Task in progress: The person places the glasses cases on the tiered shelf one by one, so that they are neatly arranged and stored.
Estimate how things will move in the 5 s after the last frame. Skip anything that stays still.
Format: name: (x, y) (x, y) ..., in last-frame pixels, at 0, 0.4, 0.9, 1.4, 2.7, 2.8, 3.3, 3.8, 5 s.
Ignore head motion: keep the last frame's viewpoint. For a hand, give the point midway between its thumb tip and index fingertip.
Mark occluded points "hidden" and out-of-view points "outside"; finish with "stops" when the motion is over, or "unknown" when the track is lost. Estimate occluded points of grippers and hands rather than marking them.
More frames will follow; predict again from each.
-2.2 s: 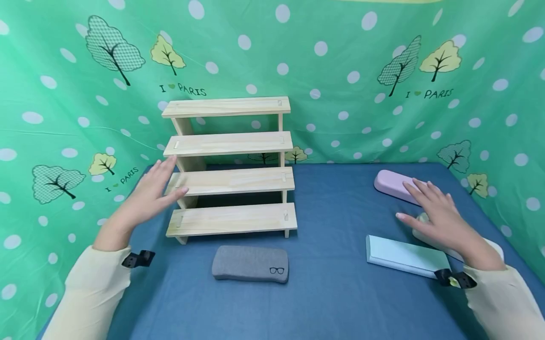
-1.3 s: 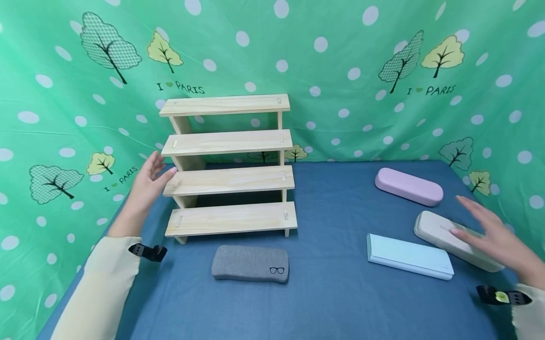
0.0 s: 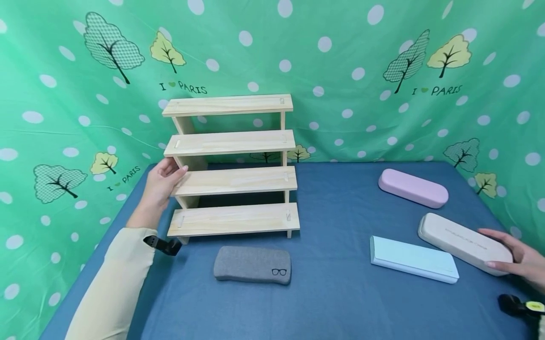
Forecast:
wooden tiered shelf: (232, 166) (232, 166) (233, 166) (242, 165) (287, 164) (291, 164) (301, 164) stops
white glasses case: (464, 243) (464, 242) (464, 243) (465, 243) (458, 211) (450, 204) (412, 177) (373, 147) (313, 100)
left hand: (178, 158) (178, 158) (178, 160) (187, 159) (233, 155) (235, 155) (245, 155) stops
right hand: (479, 242) (479, 242) (479, 244) (479, 244) (473, 213) (465, 206) (426, 176) (386, 145) (327, 95)

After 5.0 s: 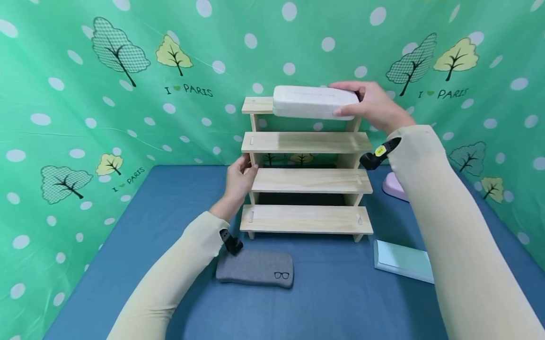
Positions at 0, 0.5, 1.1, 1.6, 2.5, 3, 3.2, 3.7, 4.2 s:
left hand: (251, 157) (249, 162) (248, 165) stops
right hand: (330, 98) (327, 89) (325, 90) (321, 87) (340, 89) (326, 169) (312, 209) (284, 262) (277, 266)

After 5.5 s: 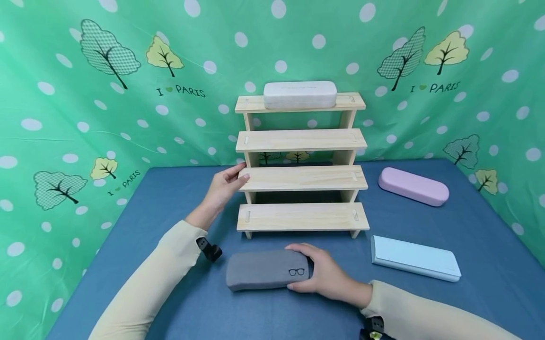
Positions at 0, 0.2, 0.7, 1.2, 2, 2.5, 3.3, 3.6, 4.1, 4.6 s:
grey glasses case with glasses logo: (267, 270) (275, 263) (292, 218) (302, 172) (299, 131) stops
right hand: (281, 268) (289, 262) (311, 219) (321, 170) (315, 128) (314, 129) (317, 127) (323, 127) (345, 150) (379, 209)

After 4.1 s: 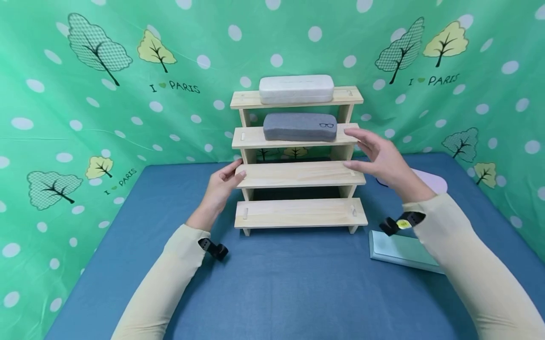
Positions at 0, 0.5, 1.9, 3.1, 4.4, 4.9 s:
light blue glasses case: (409, 252) (409, 252) (410, 253) (409, 252) (342, 201) (319, 175)
right hand: (342, 146) (377, 205) (431, 248) (418, 255) (352, 200) (327, 172)

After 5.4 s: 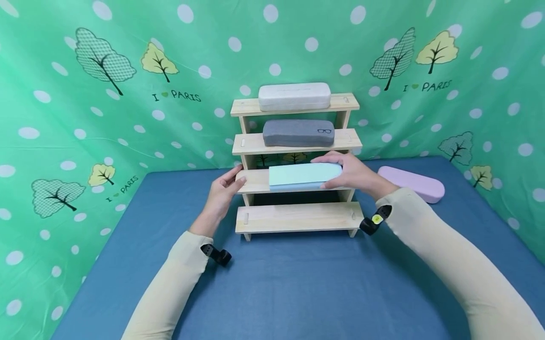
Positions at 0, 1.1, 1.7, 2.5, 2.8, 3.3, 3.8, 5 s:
right hand: (313, 174) (307, 173) (312, 172) (355, 180) (368, 185) (395, 188) (423, 188) (429, 183)

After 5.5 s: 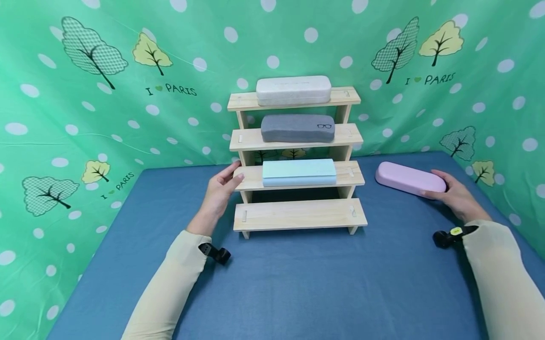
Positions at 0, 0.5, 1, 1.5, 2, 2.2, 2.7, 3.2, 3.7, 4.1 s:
pink glasses case: (410, 180) (411, 180) (411, 181) (416, 183) (416, 181) (415, 179) (415, 175) (410, 169) (401, 168) (384, 173)
right hand: (428, 179) (427, 181) (426, 186) (430, 187) (431, 186) (430, 184) (432, 179) (430, 173) (422, 171) (405, 178)

